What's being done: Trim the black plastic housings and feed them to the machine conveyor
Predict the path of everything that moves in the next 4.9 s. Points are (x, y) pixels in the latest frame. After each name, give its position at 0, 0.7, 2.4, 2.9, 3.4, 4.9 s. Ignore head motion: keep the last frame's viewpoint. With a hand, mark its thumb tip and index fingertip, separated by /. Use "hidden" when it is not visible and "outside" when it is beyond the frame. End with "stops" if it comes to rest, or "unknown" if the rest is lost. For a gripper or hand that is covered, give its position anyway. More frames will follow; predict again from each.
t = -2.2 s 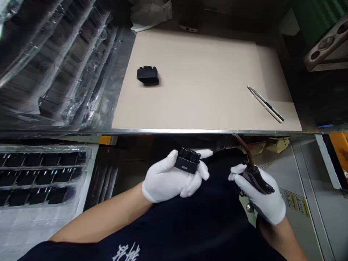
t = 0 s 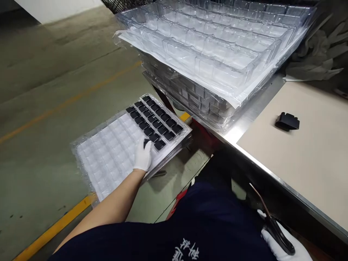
black plastic housing: (146, 143) hidden (155, 155) stops
black plastic housing: (287, 122) (287, 122) (241, 178) (242, 179) (242, 175) outside
black air blow gun with long nozzle: (275, 229) (276, 236) hidden hidden (284, 253) outside
left hand: (151, 142)/(148, 135) (166, 154)/(160, 143) (247, 184)/(244, 181) (247, 187)/(244, 183) (249, 183)/(249, 179) outside
right hand: (263, 227)/(260, 214) (266, 238)/(262, 220) unknown

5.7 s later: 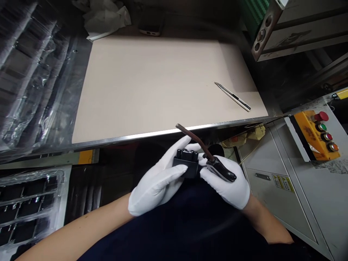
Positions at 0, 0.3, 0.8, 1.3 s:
black plastic housing: (186, 163) (190, 156) (165, 152) (155, 144)
black air blow gun with long nozzle: (214, 165) (211, 158) (255, 143) (260, 131)
left hand: (188, 167)/(189, 137) (197, 163)/(192, 137) (153, 142)/(189, 134) (145, 128)/(185, 125)
right hand: (202, 170)/(199, 166) (200, 163)/(199, 161) (238, 142)/(241, 137) (252, 127)/(254, 126)

